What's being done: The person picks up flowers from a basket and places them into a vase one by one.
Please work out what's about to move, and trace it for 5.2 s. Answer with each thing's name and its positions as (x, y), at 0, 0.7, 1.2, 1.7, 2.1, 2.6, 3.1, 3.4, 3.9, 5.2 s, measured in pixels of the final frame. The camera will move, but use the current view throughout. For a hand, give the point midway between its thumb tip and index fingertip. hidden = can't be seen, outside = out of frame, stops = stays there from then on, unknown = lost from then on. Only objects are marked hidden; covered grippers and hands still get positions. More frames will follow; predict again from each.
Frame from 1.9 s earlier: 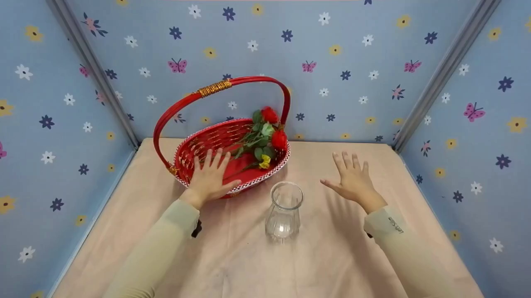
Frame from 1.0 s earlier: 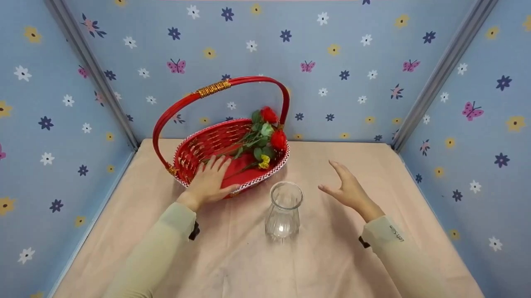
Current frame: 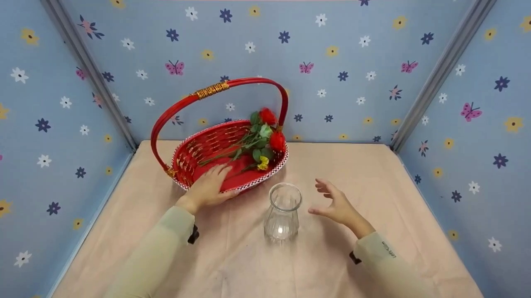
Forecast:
red wicker basket: (223, 153) (223, 153) (223, 153) (223, 153) (224, 153) (223, 153) (223, 153) (220, 154) (205, 158) (191, 166)
left hand: (230, 176) (231, 181) (231, 185) (230, 188) (232, 189) (231, 189) (231, 189) (229, 190) (217, 194) (215, 202)
right hand: (306, 190) (298, 198) (289, 203) (282, 206) stops

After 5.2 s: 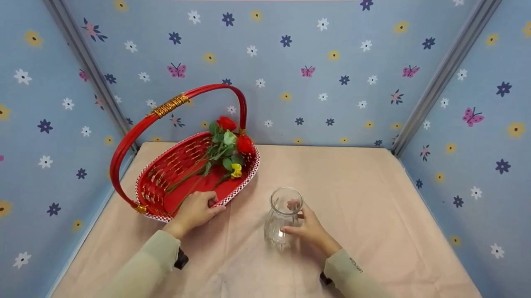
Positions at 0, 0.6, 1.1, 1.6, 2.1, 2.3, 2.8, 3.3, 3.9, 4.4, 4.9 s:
red wicker basket: (192, 169) (193, 170) (193, 170) (193, 175) (193, 179) stops
left hand: (215, 204) (219, 206) (219, 208) (217, 214) (216, 220) (216, 222) (216, 224) (219, 217) (220, 203) (220, 190) (218, 177)

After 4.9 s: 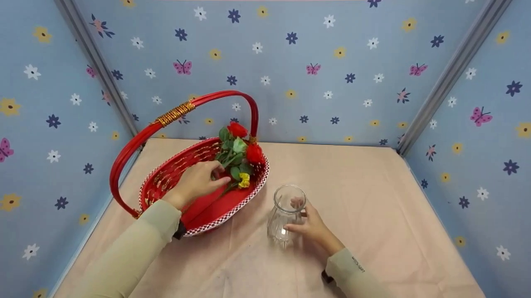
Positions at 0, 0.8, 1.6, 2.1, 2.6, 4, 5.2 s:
yellow carnation: (233, 186) (233, 186) (233, 186) (233, 186) (235, 182) (241, 171) (249, 149)
left hand: (222, 174) (220, 182) (216, 190) (213, 197) (209, 199) (212, 184) (228, 168)

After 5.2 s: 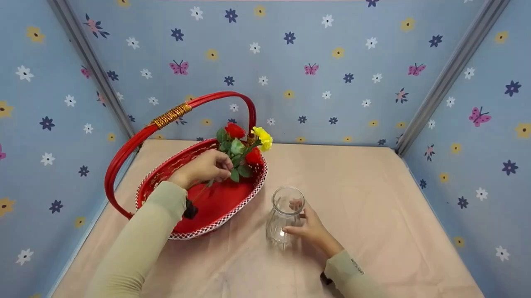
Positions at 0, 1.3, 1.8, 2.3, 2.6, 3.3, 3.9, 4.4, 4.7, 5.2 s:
yellow carnation: (246, 153) (256, 147) (261, 142) (269, 142) (273, 144) (282, 154) (289, 162) (290, 171) (294, 184) (292, 202)
left hand: (225, 170) (244, 168) (255, 161) (266, 159) (271, 161) (277, 169) (280, 178) (280, 187) (280, 189) (271, 186)

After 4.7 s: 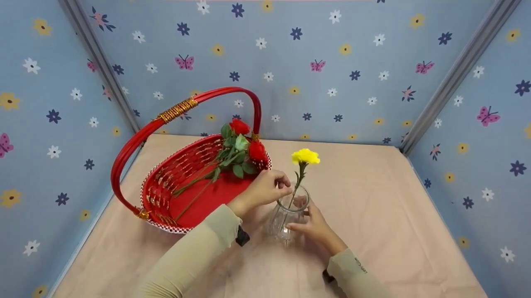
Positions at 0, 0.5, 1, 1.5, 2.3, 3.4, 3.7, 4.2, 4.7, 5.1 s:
yellow carnation: (299, 180) (296, 198) stops
left hand: (284, 185) (276, 182) (262, 178) (249, 165) (231, 150) (214, 152) (211, 159) (207, 167) (202, 173) (201, 175)

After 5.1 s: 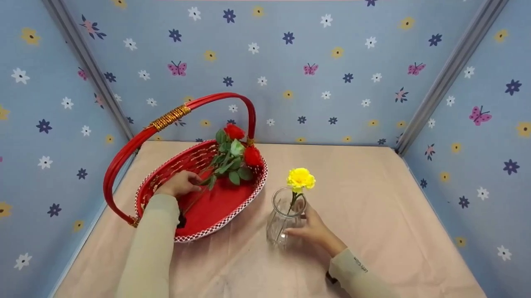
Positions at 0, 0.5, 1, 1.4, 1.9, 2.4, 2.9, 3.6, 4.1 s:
red rose: (229, 167) (231, 169) (229, 170) (229, 169) (228, 166) (232, 159) (237, 154) (242, 148) (252, 143)
left hand: (196, 182) (196, 185) (194, 185) (194, 182) (195, 176) (199, 171) (207, 167) (218, 160) (229, 159)

